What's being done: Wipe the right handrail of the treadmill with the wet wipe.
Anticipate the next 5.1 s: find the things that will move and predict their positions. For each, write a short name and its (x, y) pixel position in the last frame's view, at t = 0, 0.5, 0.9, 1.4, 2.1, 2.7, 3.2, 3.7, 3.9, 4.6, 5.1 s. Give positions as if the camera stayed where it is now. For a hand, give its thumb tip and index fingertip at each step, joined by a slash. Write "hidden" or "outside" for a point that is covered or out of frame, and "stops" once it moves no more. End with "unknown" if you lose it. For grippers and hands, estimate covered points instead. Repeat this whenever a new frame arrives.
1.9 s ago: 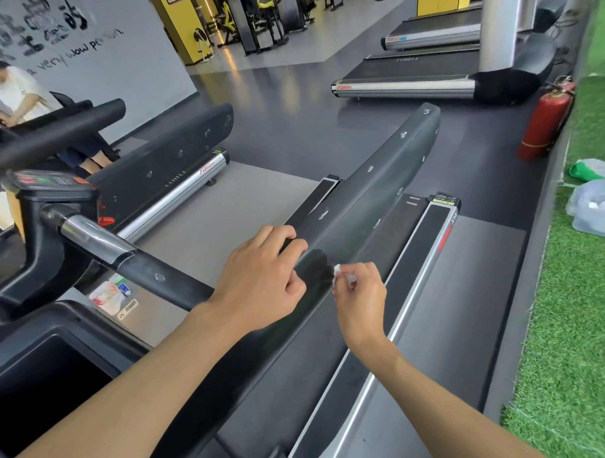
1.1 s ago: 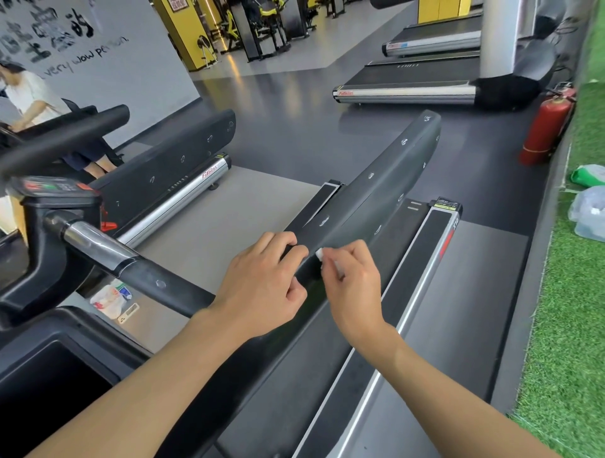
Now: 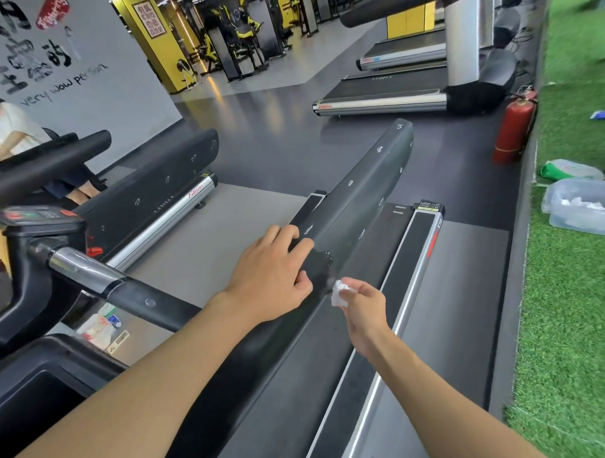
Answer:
crumpled white wet wipe: (339, 294) (338, 292) (334, 280) (325, 263) (335, 263) (343, 263) (345, 281) (349, 255) (335, 238) (343, 245) (355, 257)
left hand: (296, 276)/(298, 254) (297, 275)/(301, 252) (297, 275)/(301, 252) (299, 275)/(301, 252) (298, 275)/(296, 253) (307, 258)/(313, 238) (308, 257)/(313, 237) (307, 254)/(313, 237) (306, 250)/(313, 237) (306, 248)/(313, 236) (322, 243)/(324, 221)
right hand: (337, 292)/(336, 285) (341, 291)/(339, 288) (340, 275)/(331, 279) (331, 266)/(321, 271) (330, 256)/(320, 260) (344, 272)/(335, 256) (354, 287)/(342, 282) (352, 262)/(341, 269) (339, 245)/(330, 238) (351, 253)/(337, 249) (356, 265)/(350, 254)

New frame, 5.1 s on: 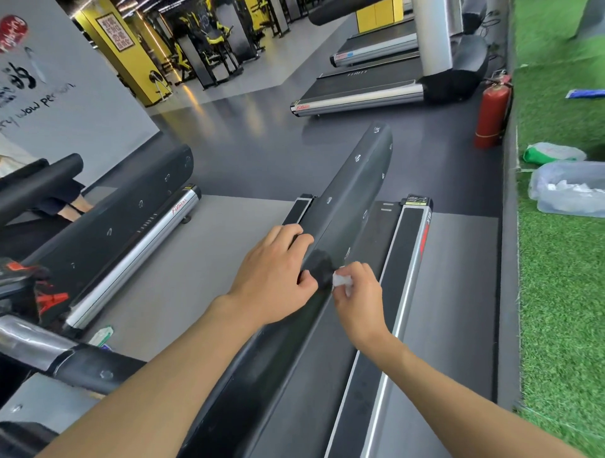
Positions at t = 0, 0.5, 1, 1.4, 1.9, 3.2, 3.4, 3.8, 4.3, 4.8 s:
crumpled white wet wipe: (341, 280) (344, 287) (344, 266) (334, 260) (327, 246) (348, 269) (352, 267) (353, 266) (354, 255) (354, 252)
left hand: (303, 274)/(304, 247) (302, 273)/(304, 246) (303, 273)/(305, 244) (304, 272)/(304, 244) (304, 272)/(305, 245) (314, 261)/(314, 235) stops
right hand: (344, 288)/(336, 277) (350, 292)/(343, 284) (347, 274)/(338, 265) (341, 268)/(326, 254) (339, 257)/(322, 251) (348, 274)/(344, 266) (353, 269)/(350, 267) (355, 267)/(350, 267) (357, 263)/(351, 256) (356, 258)/(350, 251)

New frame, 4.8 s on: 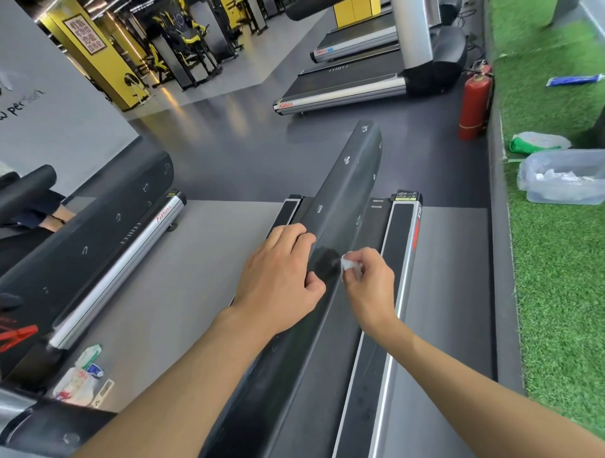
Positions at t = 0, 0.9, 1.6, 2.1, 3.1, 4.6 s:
crumpled white wet wipe: (350, 263) (336, 247) (352, 230) (352, 259) (348, 254) (329, 227)
left hand: (306, 278)/(307, 248) (308, 277)/(307, 248) (307, 278)/(307, 248) (306, 277)/(307, 248) (310, 260)/(311, 240) (313, 257)/(312, 246)
right hand: (352, 270)/(345, 263) (343, 256)/(327, 246) (356, 233)/(342, 221) (360, 255)/(353, 253) (352, 253)/(346, 250) (332, 234)/(324, 232)

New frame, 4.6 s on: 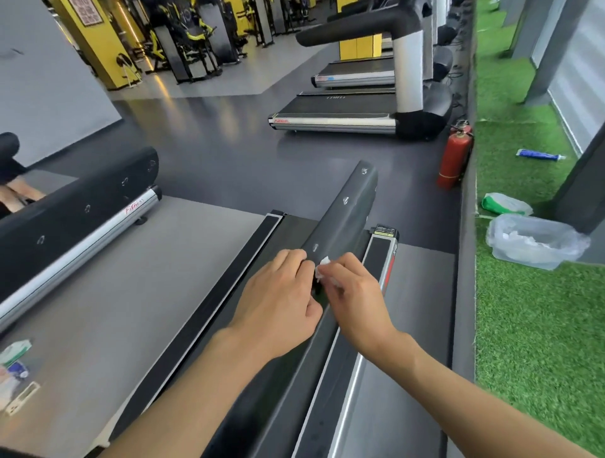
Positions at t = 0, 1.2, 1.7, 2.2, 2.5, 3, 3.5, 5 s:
crumpled white wet wipe: (322, 267) (346, 283) (346, 289) (349, 279) (351, 268) (353, 261) (339, 249) (355, 267)
left hand: (304, 299)/(304, 285) (309, 291)/(309, 261) (309, 290)/(309, 262) (311, 288)/(310, 259) (319, 279)/(315, 256) (322, 266)/(325, 245) (323, 267)/(325, 247) (327, 259)/(328, 241)
right hand: (325, 275)/(317, 273) (344, 284)/(339, 280) (347, 286)/(345, 287) (347, 275)/(344, 275) (350, 269)/(346, 267) (350, 266)/(345, 264) (343, 257)/(336, 251) (353, 267)/(350, 267)

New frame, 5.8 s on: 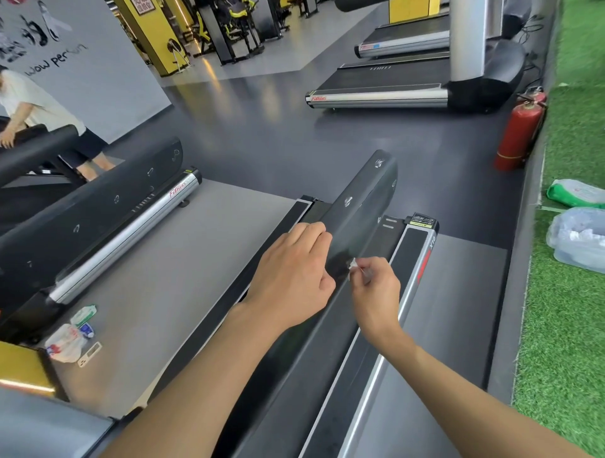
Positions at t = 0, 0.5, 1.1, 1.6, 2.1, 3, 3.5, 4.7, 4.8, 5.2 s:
crumpled white wet wipe: (355, 266) (357, 258) (343, 240) (358, 248) (364, 263) (360, 249) (349, 226) (367, 254) (372, 243) (368, 235)
left hand: (316, 273)/(318, 250) (316, 273)/(320, 249) (317, 271)/(322, 252) (325, 259)/(328, 240) (326, 258)/(328, 240) (330, 255)/(329, 242) (331, 254)/(333, 242) (340, 242)/(340, 230) stops
right hand: (356, 268)/(351, 269) (355, 258)/(349, 253) (345, 248)/(336, 243) (357, 253)/(347, 247) (364, 262)/(359, 262) (361, 253)/(355, 246) (354, 239)/(343, 232) (369, 253)/(366, 252) (373, 243)/(368, 243) (369, 232)/(364, 229)

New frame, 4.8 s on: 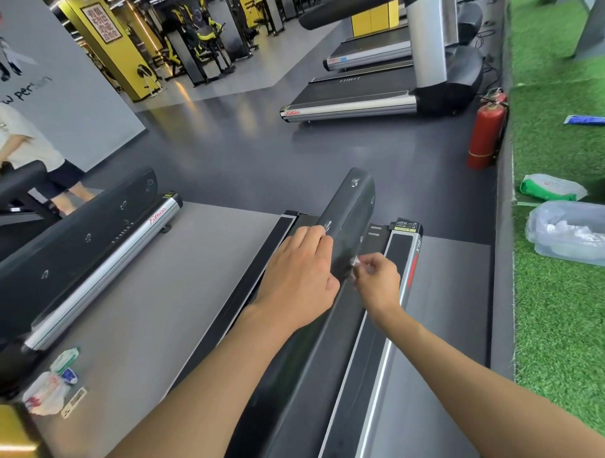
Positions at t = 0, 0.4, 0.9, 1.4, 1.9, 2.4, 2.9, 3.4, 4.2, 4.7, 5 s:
crumpled white wet wipe: (357, 263) (352, 257) (339, 232) (340, 232) (354, 253) (361, 256) (359, 254) (357, 234) (355, 216) (363, 241) (363, 247)
left hand: (321, 272)/(322, 257) (321, 274)/(322, 258) (321, 275)/(323, 253) (323, 273)/(325, 255) (328, 251)/(328, 241) (330, 249)/(330, 237) (334, 242)/(333, 237) (333, 246)/(333, 237) (334, 243)/(332, 232) (342, 228)/(339, 223) (343, 228)/(340, 223)
right hand: (358, 263)/(353, 264) (352, 254)/(347, 252) (346, 245)/(332, 241) (348, 246)/(333, 242) (354, 257)/(349, 253) (361, 255)/(358, 255) (360, 255)/(358, 251) (359, 243)/(352, 238) (359, 227)/(351, 220) (368, 245)/(362, 242) (366, 243)/(362, 243)

